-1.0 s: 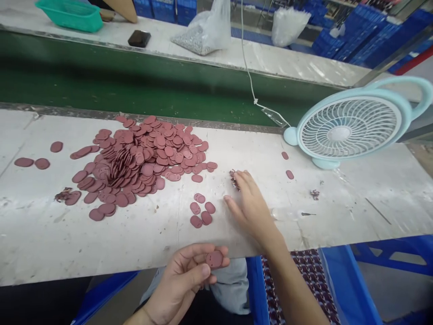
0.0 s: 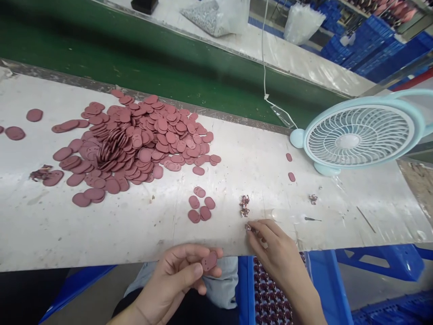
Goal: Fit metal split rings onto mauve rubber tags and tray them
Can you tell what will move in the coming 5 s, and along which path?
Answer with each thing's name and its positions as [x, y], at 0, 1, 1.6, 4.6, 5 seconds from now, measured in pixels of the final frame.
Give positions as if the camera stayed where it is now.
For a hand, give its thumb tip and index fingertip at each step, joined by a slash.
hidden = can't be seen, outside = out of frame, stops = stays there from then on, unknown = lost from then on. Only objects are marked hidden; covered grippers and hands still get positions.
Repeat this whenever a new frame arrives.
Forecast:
mauve oval tag: [210, 261] [215, 262] [219, 262] hidden hidden
mauve oval tag: [194, 216] [194, 216] [194, 216] [189, 254] [215, 252]
small maroon and silver ringed part: [248, 227] [222, 260] [227, 260] hidden hidden
left hand: [207, 263]/[208, 255] [214, 272]/[209, 271] [216, 272]/[213, 274] [188, 251]/[198, 236] [207, 244]/[218, 241]
right hand: [252, 233]/[247, 227] [221, 271]/[218, 259] [226, 270]/[224, 262] [284, 300]/[277, 292] [294, 278]/[277, 269]

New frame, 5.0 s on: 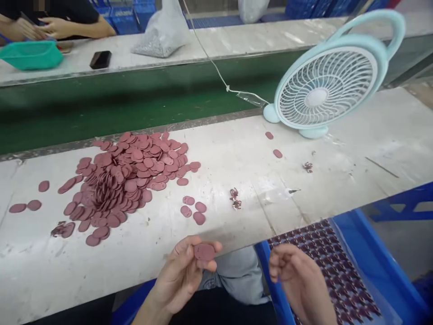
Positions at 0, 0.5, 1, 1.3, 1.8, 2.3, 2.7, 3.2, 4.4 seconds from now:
translucent glue bottle: [275, 196] [275, 196] [274, 279] [265, 280] [261, 281] [269, 272] [269, 199] [273, 196] [273, 196]
mauve oval tag: [204, 252] [211, 259] [215, 260] [210, 262] [208, 262] [209, 260] [201, 257] [196, 254] [212, 264]
small maroon and silver ringed part: [237, 205] [237, 205] [237, 205] [237, 205] [237, 205] [237, 205] [237, 205] [237, 203] [228, 262]
left hand: [193, 247]/[199, 241] [207, 254]/[211, 249] [214, 261]/[220, 246] [210, 263]/[219, 249] [210, 264]/[220, 250] [209, 260]/[217, 248] [201, 256]/[209, 244] [195, 252]/[202, 241] [217, 273]/[214, 278]
right hand: [293, 255]/[278, 251] [288, 193]/[275, 190] [252, 283]/[257, 254] [244, 278]/[248, 253] [243, 281]/[246, 254] [257, 268]/[254, 245] [283, 189]/[274, 189] [231, 206]/[237, 204] [226, 269]/[221, 265]

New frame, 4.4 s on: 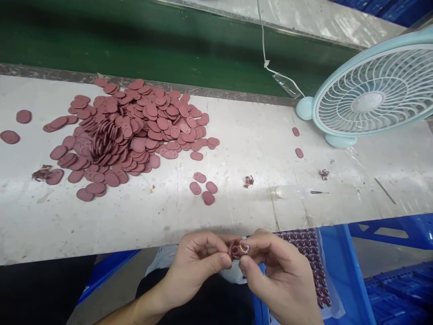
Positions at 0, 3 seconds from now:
mauve oval tag: [208, 198] [203, 231]
left hand: [234, 258]/[229, 262] [208, 225]/[205, 218]
right hand: [241, 255]/[239, 251] [308, 281]/[301, 281]

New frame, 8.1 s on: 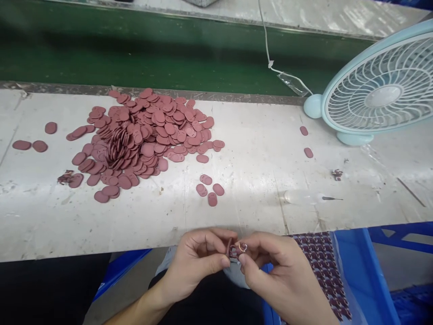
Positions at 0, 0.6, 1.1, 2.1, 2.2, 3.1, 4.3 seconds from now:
right hand: [239, 253]/[236, 261] [241, 255]/[236, 257] [245, 255]/[240, 255] [242, 257]/[235, 249] [241, 255]/[234, 248] [237, 251]/[234, 250] [237, 255]/[235, 254]

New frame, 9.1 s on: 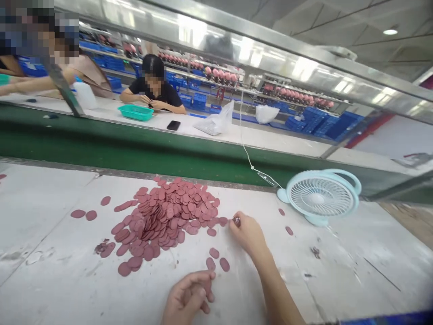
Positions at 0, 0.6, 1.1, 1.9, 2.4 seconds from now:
translucent glue bottle: hidden [294, 275] outside outside outside
mauve oval tag: [205, 286] [216, 297] outside stops
bunch of maroon and silver parts: [237, 221] [255, 257] stops
left hand: [207, 287]/[209, 280] [217, 295]/[213, 286] [244, 320]/[248, 314] outside/[249, 316] outside/[251, 316]
right hand: [231, 219]/[234, 222] [313, 279]/[285, 266] outside/[282, 322] outside/[275, 319] outside/[278, 320]

